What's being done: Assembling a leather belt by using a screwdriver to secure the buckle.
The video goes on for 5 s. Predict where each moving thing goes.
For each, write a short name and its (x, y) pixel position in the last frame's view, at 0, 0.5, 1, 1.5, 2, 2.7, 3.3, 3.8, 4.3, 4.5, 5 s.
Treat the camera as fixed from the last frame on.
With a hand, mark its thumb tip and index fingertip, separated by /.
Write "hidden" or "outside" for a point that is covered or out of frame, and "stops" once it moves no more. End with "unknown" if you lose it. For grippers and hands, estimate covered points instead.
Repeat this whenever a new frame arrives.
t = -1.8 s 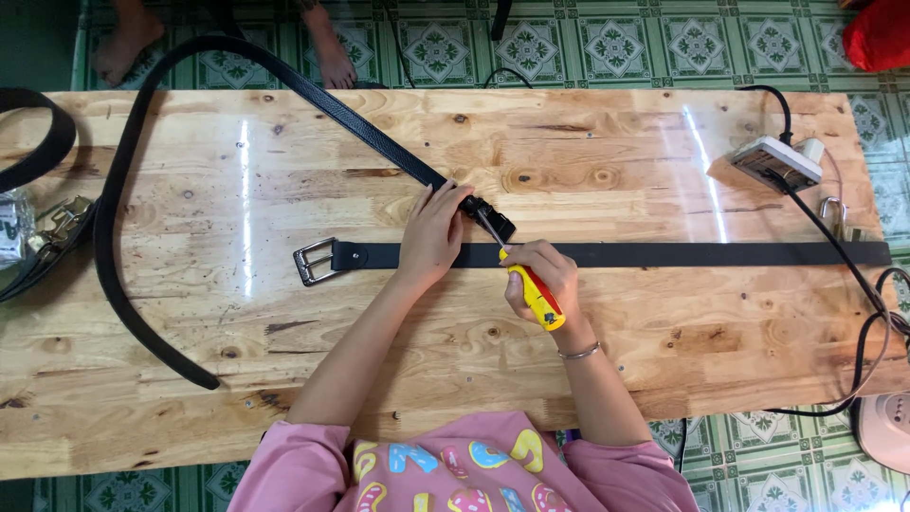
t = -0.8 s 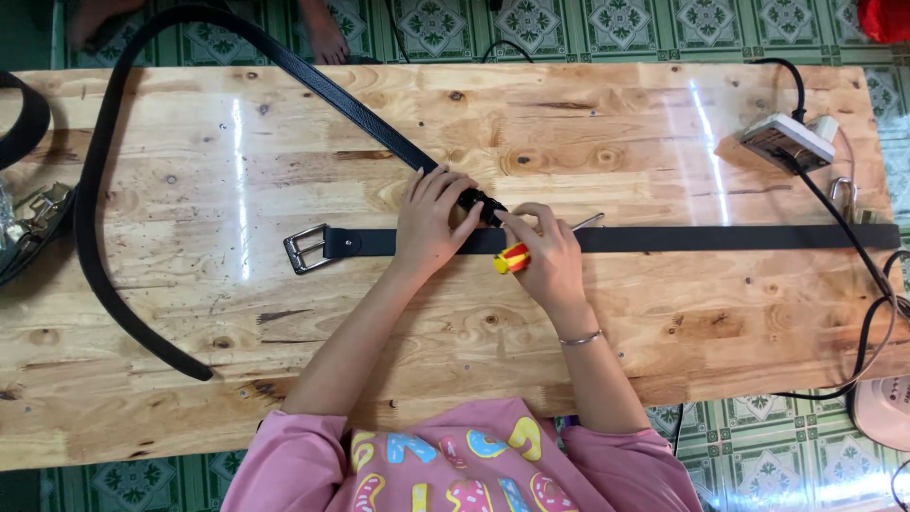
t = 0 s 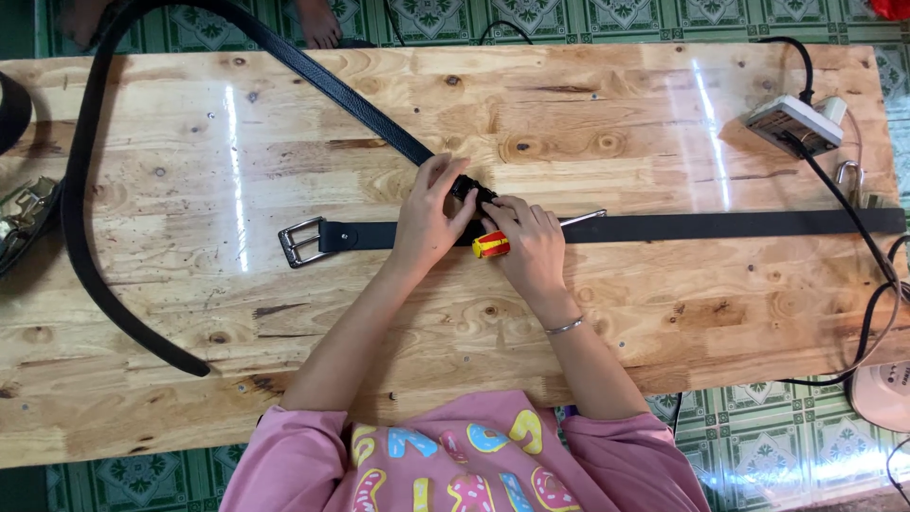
yellow and red screwdriver: (518, 238) (517, 238) (515, 240) (517, 239) (517, 225) (507, 224) stops
left hand: (476, 192)/(468, 163) (477, 191)/(453, 168) (478, 193)/(462, 188) (445, 199)/(462, 168) (454, 191)/(461, 172) (446, 196)/(461, 167) (450, 198)/(465, 184) (445, 207)/(472, 188) (452, 197)/(481, 187) stops
right hand: (484, 218)/(485, 208) (485, 218)/(485, 210) (485, 221)/(486, 211) (486, 222)/(487, 213) (471, 211)/(488, 184) (466, 211)/(479, 187) (465, 210)/(480, 188) (467, 212)/(478, 186) (471, 216)/(480, 189) (469, 210)/(480, 187) (477, 219)/(477, 184)

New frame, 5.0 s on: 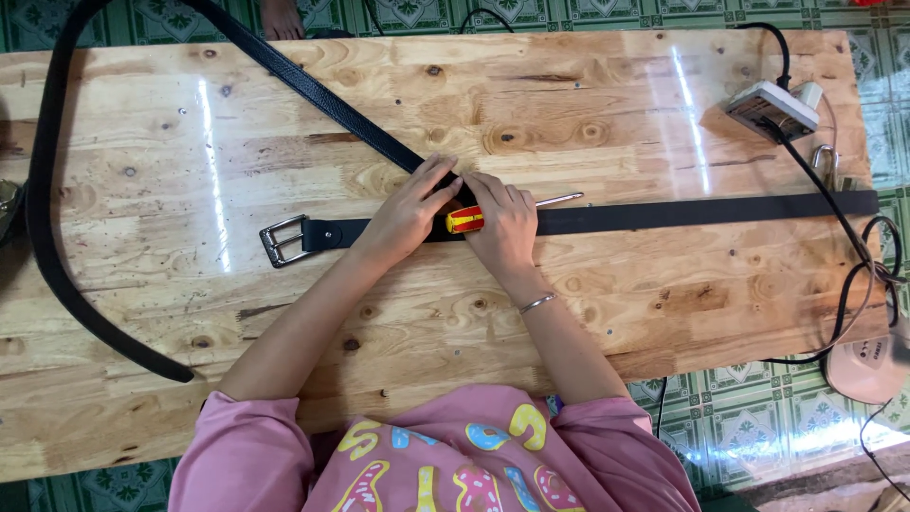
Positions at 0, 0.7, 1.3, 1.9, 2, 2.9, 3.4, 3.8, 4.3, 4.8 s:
yellow and red screwdriver: (492, 215) (503, 238) (481, 265) (326, 240) (327, 235) (322, 223) (290, 222) (285, 226) (270, 229) (289, 233)
textured black belt with black clamp buckle: (282, 67) (265, 64) (262, 71) stops
smooth black belt with silver pin buckle: (573, 220) (573, 220) (553, 222) (539, 223) stops
left hand: (444, 196)/(467, 178) (390, 209)/(405, 176) (340, 267)/(319, 230) (312, 267)/(300, 229) (311, 266)/(301, 230) (308, 267)/(297, 230) (309, 267)/(299, 233) (308, 267)/(295, 232) (329, 262)/(314, 226) (312, 266)/(299, 232)
right hand: (466, 212)/(465, 177) (466, 220)/(464, 206) (445, 248)/(448, 247) (300, 243)/(309, 228) (300, 250)/(305, 221) (303, 235)/(312, 207) (279, 239)/(284, 188) (267, 238)/(268, 186) (279, 230)/(236, 193) (279, 234)/(263, 204)

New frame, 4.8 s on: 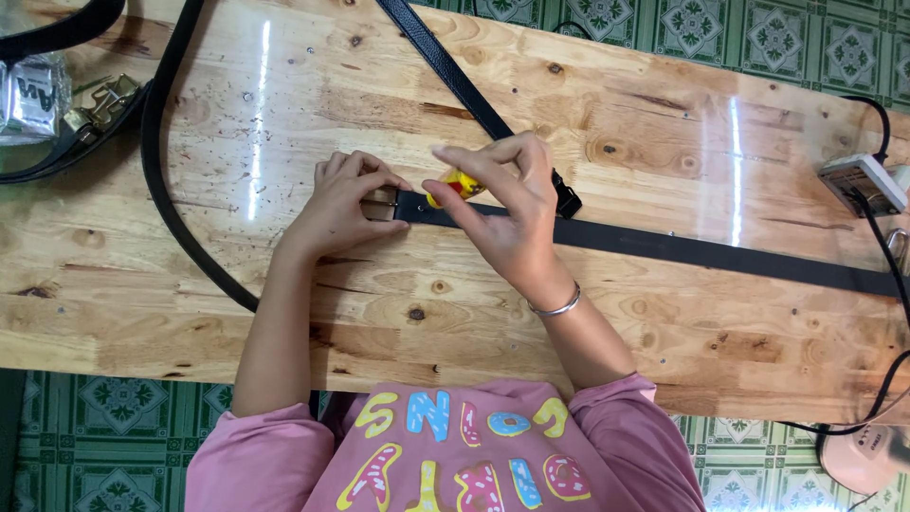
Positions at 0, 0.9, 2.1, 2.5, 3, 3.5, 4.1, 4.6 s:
smooth black belt with silver pin buckle: (619, 240) (621, 243) (634, 243) stops
left hand: (407, 229)/(403, 193) (402, 226)/(393, 205) (392, 209)/(383, 204) (394, 204)/(384, 205) (398, 203)/(379, 209) (424, 217)/(424, 199) (425, 216)/(423, 201) (418, 214)/(409, 201)
right hand: (434, 186)/(443, 152) (411, 203)/(429, 160) (433, 180)/(437, 148) (435, 178)/(439, 145) (433, 180)/(441, 144) (444, 187)/(432, 153) (434, 184)/(472, 114) (423, 191)/(439, 150)

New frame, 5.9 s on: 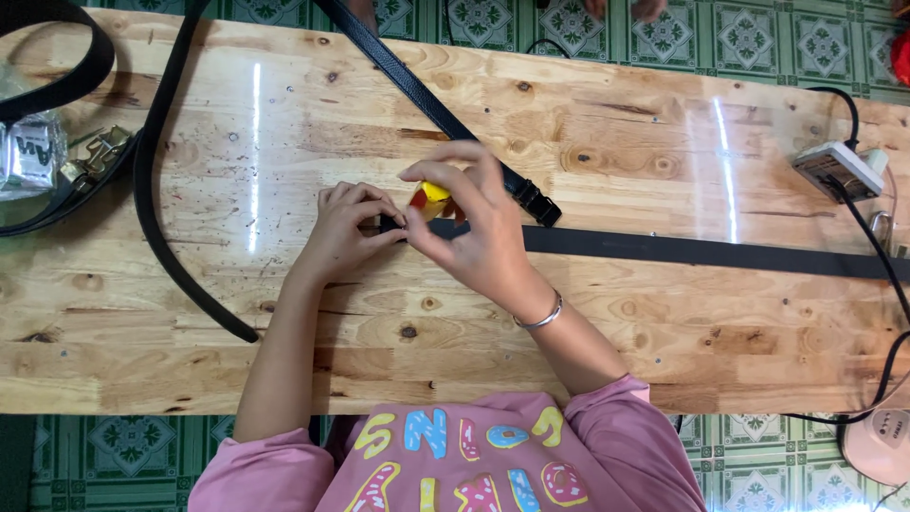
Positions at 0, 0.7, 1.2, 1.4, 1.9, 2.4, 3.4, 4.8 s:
yellow and red screwdriver: (428, 199) (427, 200) (428, 192) (423, 199) (423, 196) (592, 283) (659, 260) (652, 208)
left hand: (404, 233)/(399, 223) (404, 234)/(397, 223) (406, 236)/(403, 223) (403, 236)/(404, 223) (404, 237)/(401, 224) (412, 232)/(405, 227) (409, 230)/(406, 226) (414, 255)/(409, 214)
right hand: (408, 207)/(408, 176) (400, 205)/(406, 170) (426, 207)/(412, 146) (399, 210)/(408, 161) (413, 208)/(413, 152) (595, 321)/(605, 271) (659, 271)/(673, 233) (656, 213)/(673, 185)

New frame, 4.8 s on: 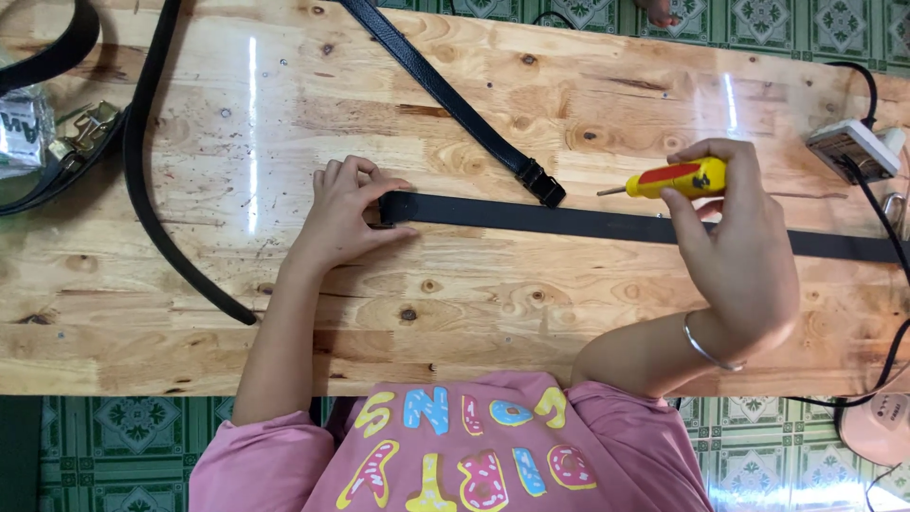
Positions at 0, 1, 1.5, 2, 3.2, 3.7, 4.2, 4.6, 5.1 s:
yellow and red screwdriver: (665, 182) (673, 200) (643, 203) (466, 191) (435, 183) (435, 129) (517, 132) (450, 193) (453, 197)
left hand: (415, 233)/(411, 191) (410, 223)/(413, 189) (410, 225)/(409, 194) (408, 224)/(409, 192) (404, 210)/(399, 204) (396, 209)/(394, 205) (378, 155)/(376, 154) (389, 175)/(395, 172) (389, 175)/(397, 171)
right hand: (670, 188)/(689, 158) (679, 207)/(701, 178) (640, 218)/(659, 182) (475, 212)/(469, 167) (433, 202)/(431, 166) (440, 134)/(458, 95) (495, 129)/(507, 104) (413, 195)/(400, 165) (413, 185)/(402, 169)

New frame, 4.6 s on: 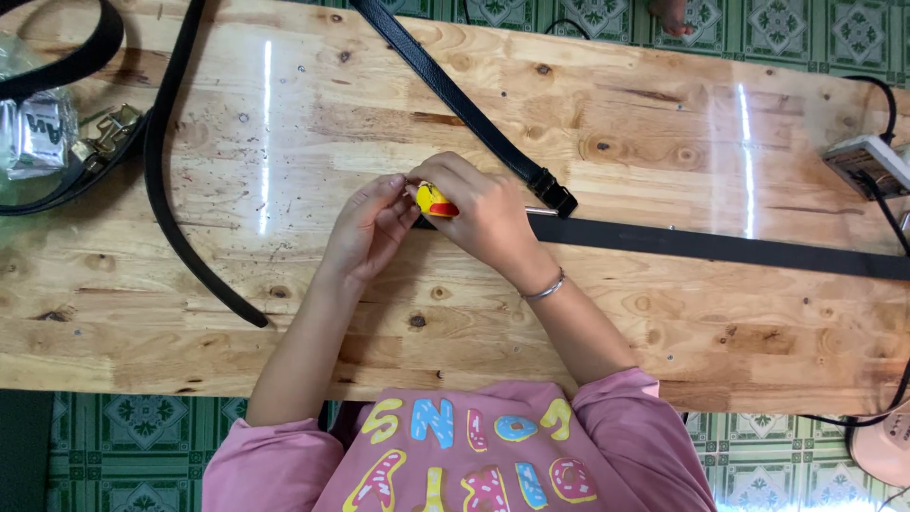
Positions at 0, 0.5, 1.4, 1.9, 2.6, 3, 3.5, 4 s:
smooth black belt with silver pin buckle: (624, 238) (624, 238) (613, 239) (615, 237) (610, 237) (610, 239) (600, 241) (602, 242)
left hand: (398, 185)/(404, 181) (398, 185)/(406, 181) (406, 219)/(405, 207) (407, 220)/(407, 208) (413, 221)/(404, 207) (412, 225)/(403, 202) (410, 230)/(400, 207) (406, 235)/(401, 207)
right hand: (421, 205)/(409, 177) (422, 196)/(412, 181) (429, 215)/(426, 193) (433, 221)/(430, 202) (434, 222)/(428, 204) (438, 227)/(426, 207) (434, 228)/(422, 208) (431, 233)/(427, 223)

